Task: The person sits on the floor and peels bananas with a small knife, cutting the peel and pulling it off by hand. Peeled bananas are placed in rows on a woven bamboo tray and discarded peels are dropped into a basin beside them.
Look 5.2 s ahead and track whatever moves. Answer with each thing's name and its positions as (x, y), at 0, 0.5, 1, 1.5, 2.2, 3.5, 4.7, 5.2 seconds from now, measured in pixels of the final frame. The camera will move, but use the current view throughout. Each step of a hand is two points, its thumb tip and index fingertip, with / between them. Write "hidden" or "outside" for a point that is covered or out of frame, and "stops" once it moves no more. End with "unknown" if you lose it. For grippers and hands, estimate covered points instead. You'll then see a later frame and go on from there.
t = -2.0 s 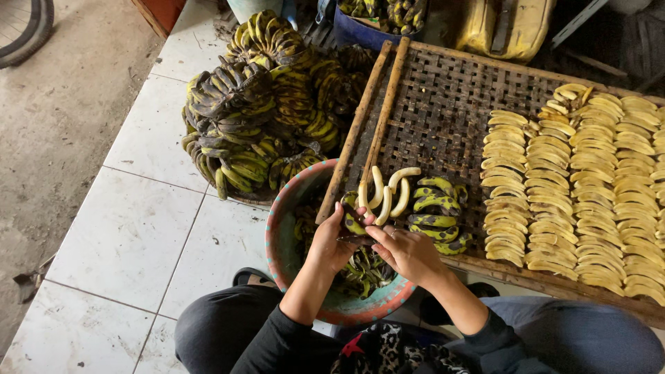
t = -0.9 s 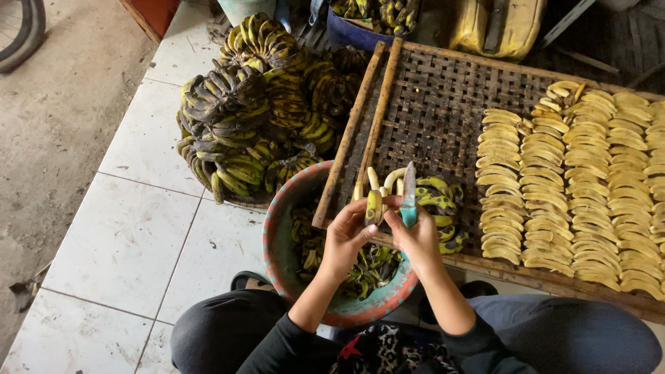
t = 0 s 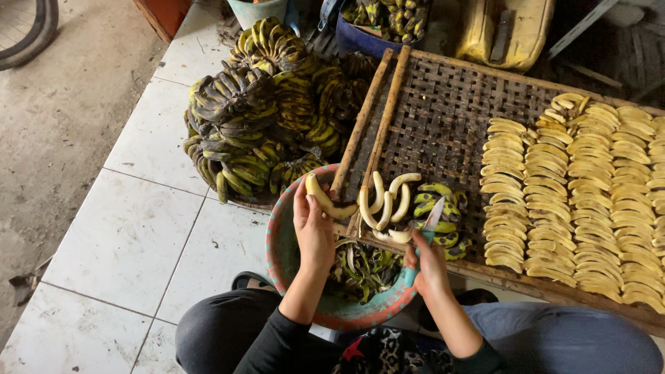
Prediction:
small knife with turquoise handle: (429, 226) (375, 226) (403, 213) (400, 219) (424, 215) (454, 215) (384, 207) (374, 242)
small banana: (325, 202) (356, 203) (363, 205) (368, 212) (363, 211) (379, 199) hidden hidden
small banana: hidden hidden hidden hidden hidden (432, 209) (379, 223) (341, 209)
left hand: (310, 197)/(309, 180) (357, 210)/(356, 194) (359, 209)/(361, 199) (363, 216)/(372, 210) (362, 218)/(373, 207) (378, 220)/(377, 210) (366, 229)/(376, 212) (329, 206)/(323, 192)
right hand: (410, 233)/(407, 236) (369, 231)/(376, 221) (382, 217)/(383, 210) (375, 214)/(381, 205) (396, 216)/(393, 211) (434, 213)/(439, 201) (394, 219)/(386, 216) (383, 253)/(388, 240)

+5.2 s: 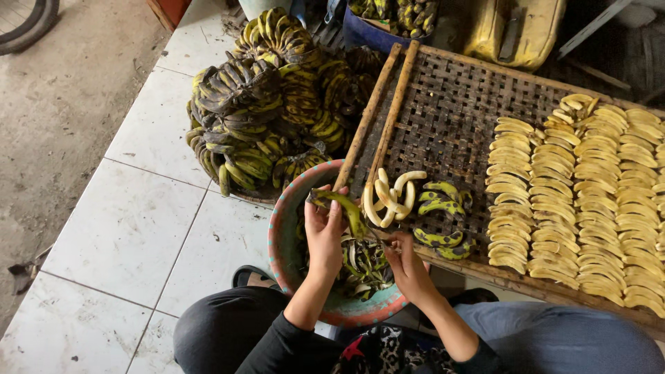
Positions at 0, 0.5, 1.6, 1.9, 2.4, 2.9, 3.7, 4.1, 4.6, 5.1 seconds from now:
small knife with turquoise handle: (378, 239) (370, 239) (424, 194) (406, 206) (381, 221) (421, 201) (393, 214) (436, 205) (420, 207) (429, 219)
small banana: (346, 206) (337, 206) (368, 212) (331, 199) (354, 205) (358, 209) (362, 206) (361, 194) (390, 214) (377, 204)
left hand: (334, 202)/(328, 188) (326, 198)/(317, 192) (372, 225)/(373, 195) (345, 200)/(343, 195) (355, 208)/(364, 198) (359, 206)/(363, 192) (371, 214)/(360, 193) (366, 203)/(364, 190) (392, 227)/(387, 209) (378, 214)/(380, 200)
right hand: (387, 251)/(391, 237) (383, 249)/(383, 225) (447, 215)/(438, 194) (427, 245)/(414, 225) (369, 213)/(374, 209) (403, 207)/(395, 212) (379, 215)/(383, 211) (414, 207)/(409, 202) (390, 215)/(395, 200) (398, 220)/(401, 218)

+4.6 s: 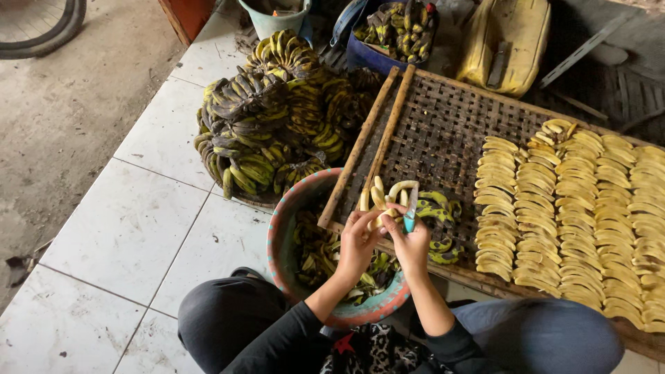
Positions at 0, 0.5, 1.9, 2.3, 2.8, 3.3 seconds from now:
small knife with turquoise handle: (412, 212) (419, 223) (387, 235) (385, 224) (374, 233) (453, 196)
small banana: (383, 217) (372, 209) hidden hidden hidden hidden
small banana: hidden hidden (356, 212) (354, 218) (350, 202) (370, 221)
left hand: (385, 229)/(381, 213) (373, 218)/(375, 205) (354, 206)/(359, 210) (352, 215)/(348, 211) (352, 205)/(352, 194) (375, 239)/(370, 210)
right hand: (384, 219)/(389, 205) (391, 223)/(394, 222) (385, 240)/(397, 216) (385, 231)/(393, 215) (380, 241)/(376, 230) (457, 207)/(453, 188)

